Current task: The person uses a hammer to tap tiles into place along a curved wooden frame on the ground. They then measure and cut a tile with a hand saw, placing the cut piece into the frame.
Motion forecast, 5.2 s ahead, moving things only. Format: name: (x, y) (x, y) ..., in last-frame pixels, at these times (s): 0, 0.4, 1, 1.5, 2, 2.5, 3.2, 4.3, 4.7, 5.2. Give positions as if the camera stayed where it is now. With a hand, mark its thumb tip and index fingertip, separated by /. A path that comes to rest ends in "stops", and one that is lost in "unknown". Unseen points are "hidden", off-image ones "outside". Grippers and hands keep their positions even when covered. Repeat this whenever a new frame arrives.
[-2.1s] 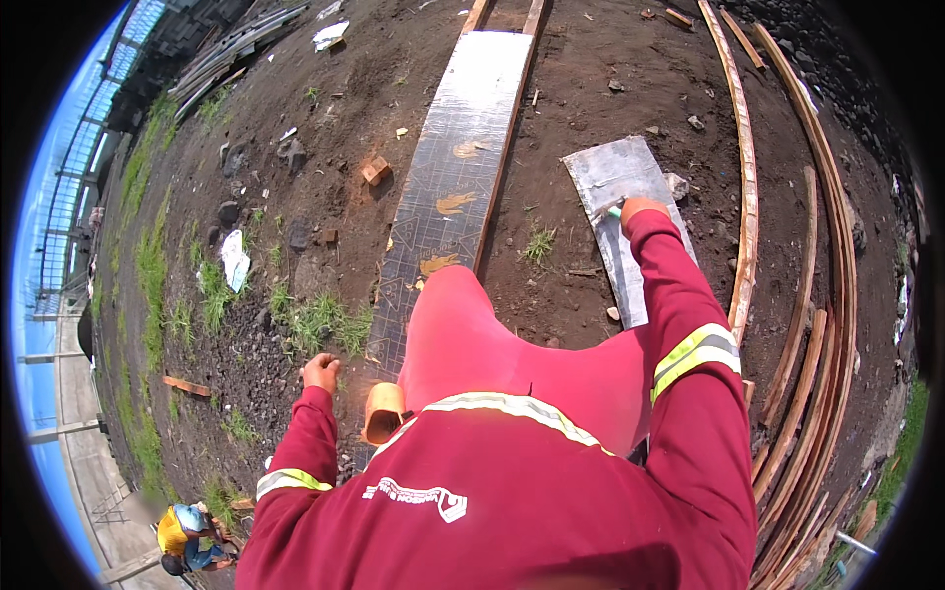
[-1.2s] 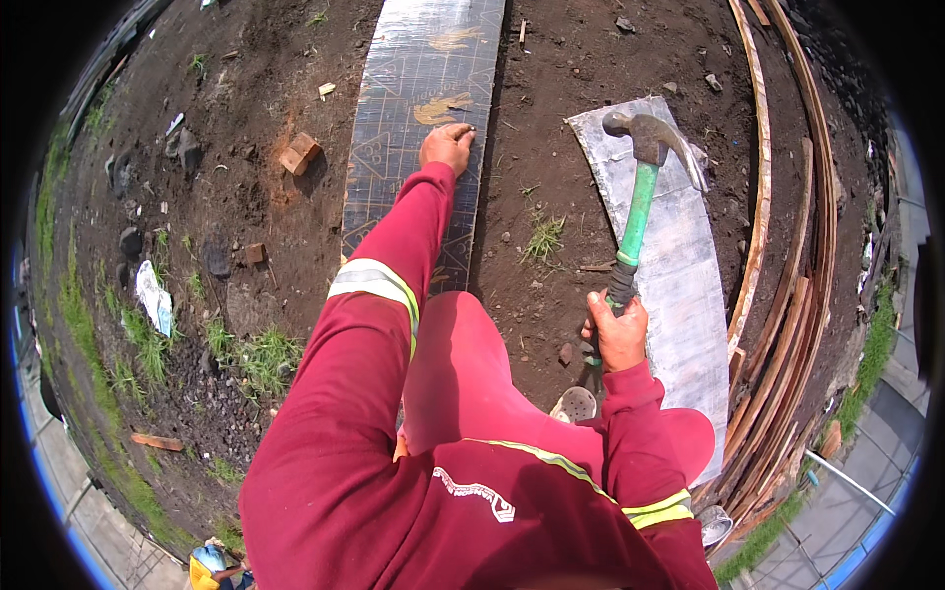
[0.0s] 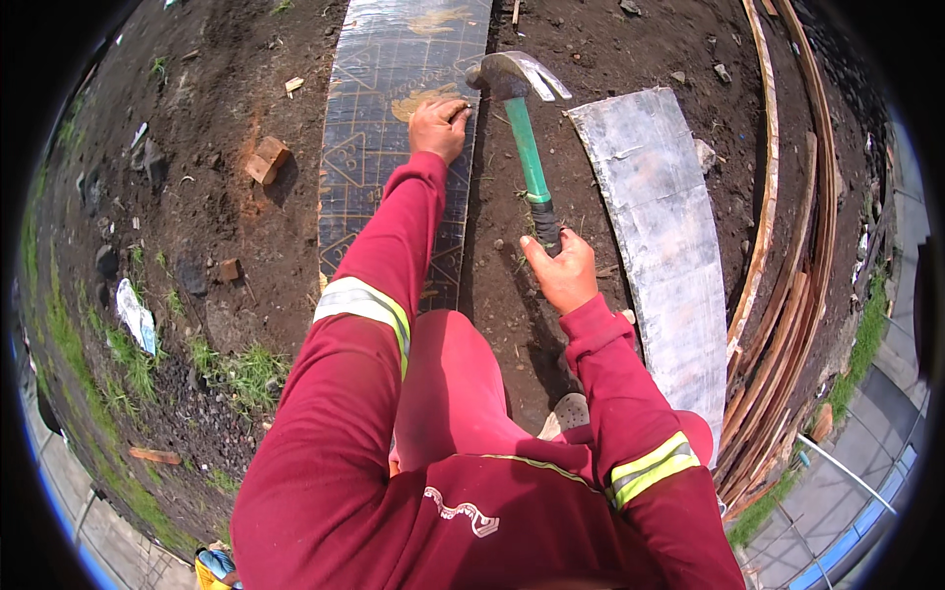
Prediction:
claw hammer with green handle: (526, 145) (518, 132) (614, 90) (648, 80) (576, 99) (524, 149) (493, 153) (518, 154) (554, 132) (648, 46)
left hand: (467, 111)/(465, 105) (468, 115)/(465, 108) (431, 138)/(424, 114) (409, 145)/(394, 124) stops
right hand: (525, 241)/(535, 246) (523, 222)/(535, 226) (549, 213)/(558, 219) (562, 184)/(567, 193) (546, 197)/(552, 210) (532, 220)/(540, 217) (526, 225)/(536, 210) (540, 222)/(550, 212) (548, 198)/(555, 198) (688, 130)/(688, 109)

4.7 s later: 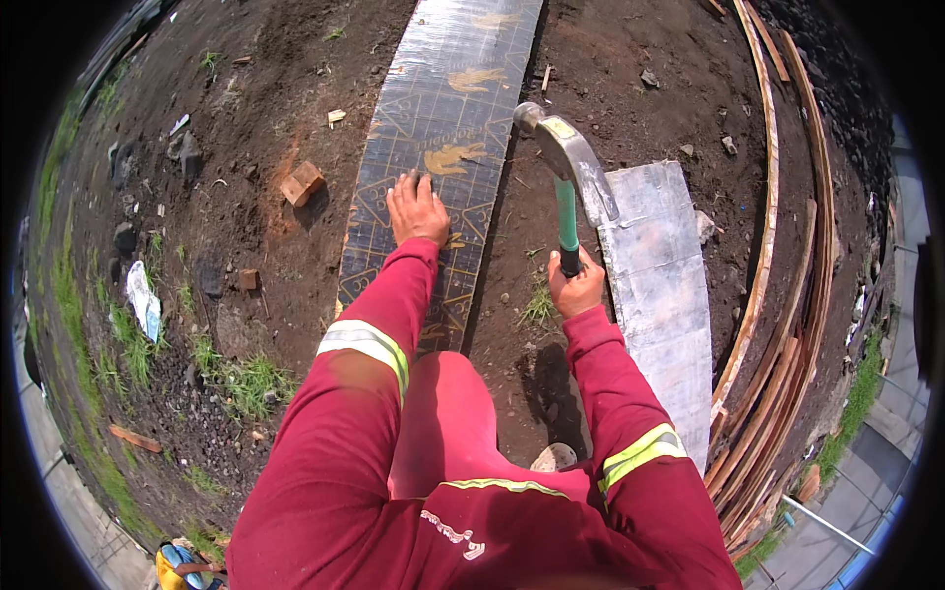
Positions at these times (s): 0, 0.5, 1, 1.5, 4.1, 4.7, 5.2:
claw hammer with green handle: (567, 199) (660, 124) (693, 166) (692, 166) hidden hidden (681, 155)
left hand: (433, 195)/(425, 175) (433, 196)/(426, 176) (439, 211)/(431, 187) (442, 219)/(432, 192) (494, 464)/(487, 471) (485, 469)/(470, 464) (484, 475)/(471, 467)
right hand: (555, 259)/(561, 260) (687, 204)/(690, 184) (737, 186)/(738, 175) (735, 191)/(737, 182) unknown

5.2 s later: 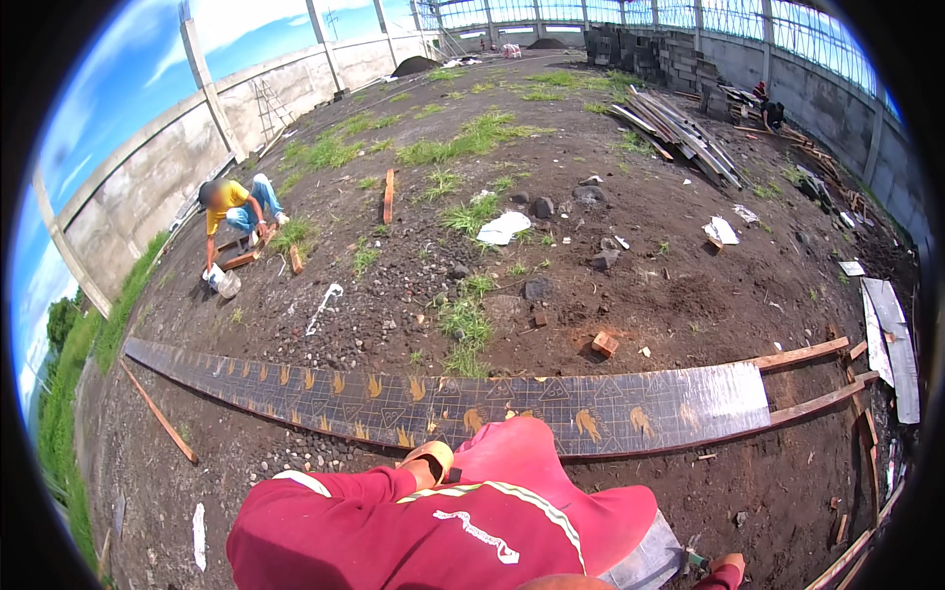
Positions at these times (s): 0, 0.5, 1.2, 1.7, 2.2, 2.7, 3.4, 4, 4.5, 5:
left hand: (437, 477)/(439, 470) (430, 460)/(435, 457) (508, 431)/(511, 427) (507, 435)/(511, 433) (507, 440)/(514, 436) (507, 425)/(514, 421) (512, 450)/(515, 445) (523, 442)/(520, 441) (526, 436)/(523, 440) (524, 427)/(520, 430)

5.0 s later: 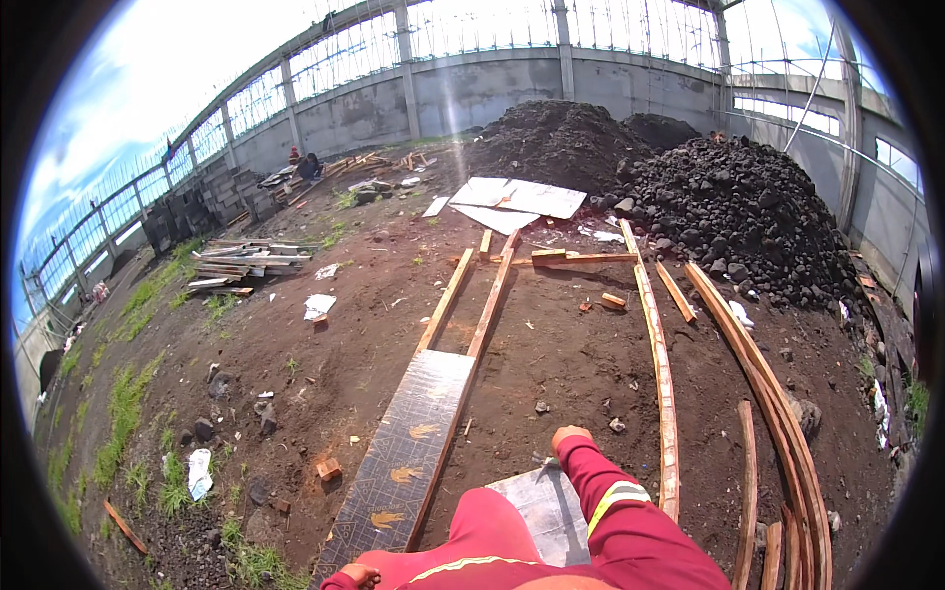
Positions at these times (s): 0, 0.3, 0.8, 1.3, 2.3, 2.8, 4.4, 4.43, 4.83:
claw hammer with green handle: (551, 463) (547, 464) (552, 462) (558, 460) (555, 459) (560, 454) (573, 443) (569, 442) (501, 434)
left hand: (372, 569)/(374, 573) (373, 567)/(374, 570) (377, 559)/(379, 563) (379, 574)/(380, 578) outside (226, 579)/(224, 574) (438, 444)/(436, 441) stops
right hand: (560, 442)/(562, 441) (560, 442)/(562, 442) (552, 447)/(555, 447) (572, 445)/(576, 441) (571, 444)/(576, 435) (576, 437)/(581, 428) (572, 496)/(576, 496) (561, 499)/(565, 498) (491, 486)/(500, 490)

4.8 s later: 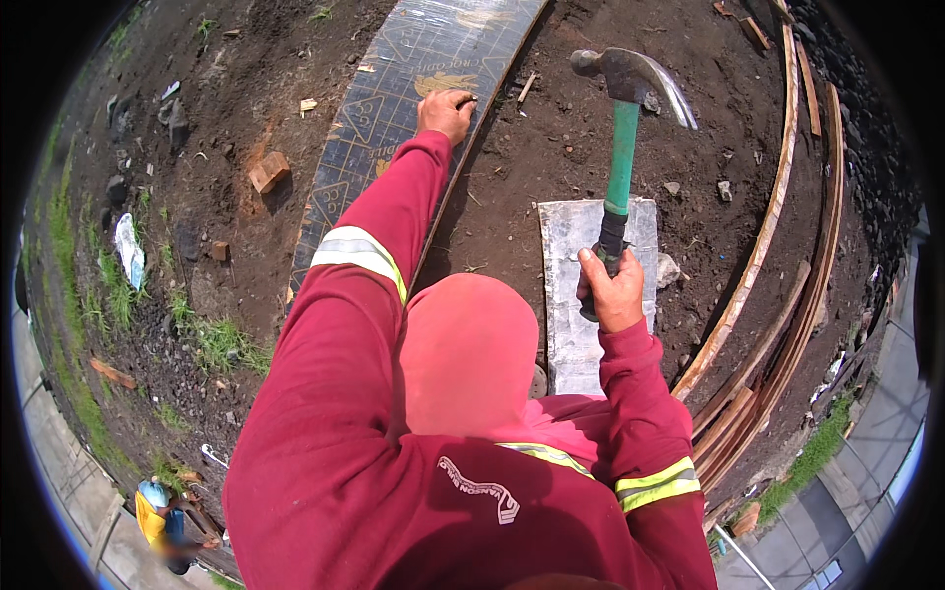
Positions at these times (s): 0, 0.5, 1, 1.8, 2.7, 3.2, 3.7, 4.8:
claw hammer with green handle: (622, 155) (510, 132) (569, 81) (580, 108) (561, 73) (547, 125) (527, 137) (682, 245)
left hand: (472, 103)/(467, 95) (474, 106)/(472, 98) (464, 120)/(450, 87) (440, 150)/(404, 104) unknown
right hand: (581, 253)/(590, 259) (515, 214)/(534, 219) (535, 192)/(551, 199) (538, 177)/(547, 184) (549, 173)/(563, 175) (538, 198)/(546, 202) (530, 213)/(541, 213) (696, 264)/(704, 259)

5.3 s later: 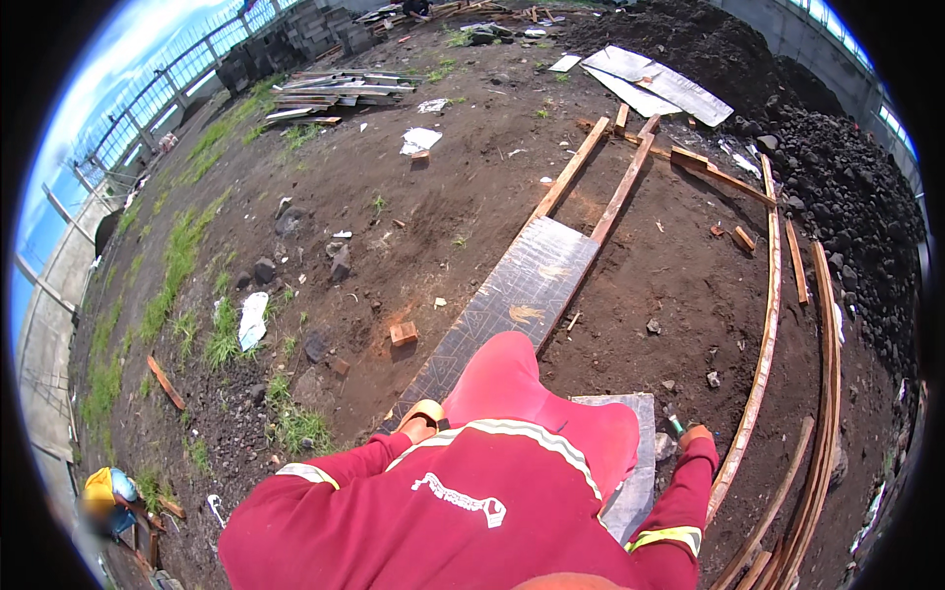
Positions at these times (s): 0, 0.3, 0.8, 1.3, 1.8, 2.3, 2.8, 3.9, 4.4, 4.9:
claw hammer with green handle: (675, 423) (676, 425) (676, 425) (691, 426) (641, 381) (625, 321) (605, 270) (711, 205) (685, 178) (625, 248)
left hand: (440, 433)/(430, 426) (443, 432)/(435, 426) (437, 436)/(428, 430) (443, 332)/(447, 328) (571, 254)/(569, 253) (589, 251)/(587, 248) (589, 251)/(589, 247) (565, 247)/(567, 244) stops
right hand: (684, 439)/(691, 439) (683, 442)/(690, 440) (682, 446)/(690, 442) (689, 453)/(689, 459) (615, 421)/(620, 425) (615, 354)/(620, 356) (602, 306)/(609, 311) (641, 241)/(644, 243) (634, 225)/(636, 226) (613, 291)/(618, 295)

